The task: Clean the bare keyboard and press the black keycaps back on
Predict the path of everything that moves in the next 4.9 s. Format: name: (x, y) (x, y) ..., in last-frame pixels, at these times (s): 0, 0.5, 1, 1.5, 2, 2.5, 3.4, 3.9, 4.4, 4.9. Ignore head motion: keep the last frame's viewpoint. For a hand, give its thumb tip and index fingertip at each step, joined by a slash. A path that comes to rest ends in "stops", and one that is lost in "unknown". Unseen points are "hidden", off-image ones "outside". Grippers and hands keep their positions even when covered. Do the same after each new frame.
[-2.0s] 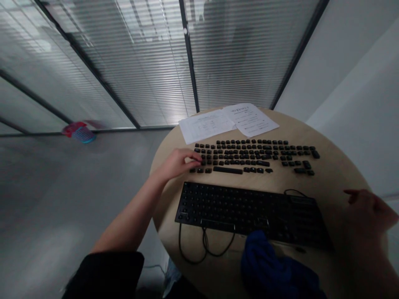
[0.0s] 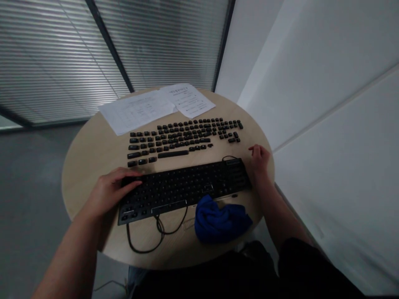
black keycap: (160, 127) (160, 127) (160, 127) (160, 127) (160, 127) (156, 129) (138, 178) (153, 177) (140, 182) (140, 183)
right hand: (256, 147)/(250, 151) (257, 146)/(251, 152) (256, 148)/(250, 152) (255, 148)/(249, 151) (231, 133)/(227, 135) (159, 128)/(157, 126) (148, 179)/(142, 179) (159, 181)/(149, 179) (147, 184)/(139, 178) (147, 183)/(140, 178)

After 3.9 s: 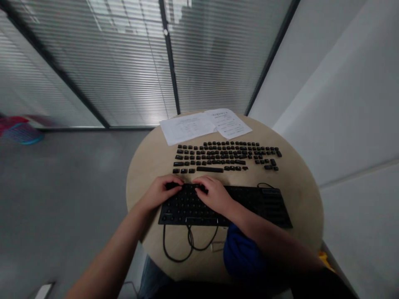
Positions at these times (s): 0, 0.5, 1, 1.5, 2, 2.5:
black keycap: (194, 185) (183, 187) (183, 187) hidden hidden hidden
black keycap: (205, 144) (205, 144) (205, 144) (205, 144) (204, 144) (197, 152)
right hand: (197, 190)/(190, 186) (187, 191)/(182, 183) (187, 190)/(183, 183) (193, 167)/(191, 165) (205, 144)/(204, 143) (198, 155)/(197, 153)

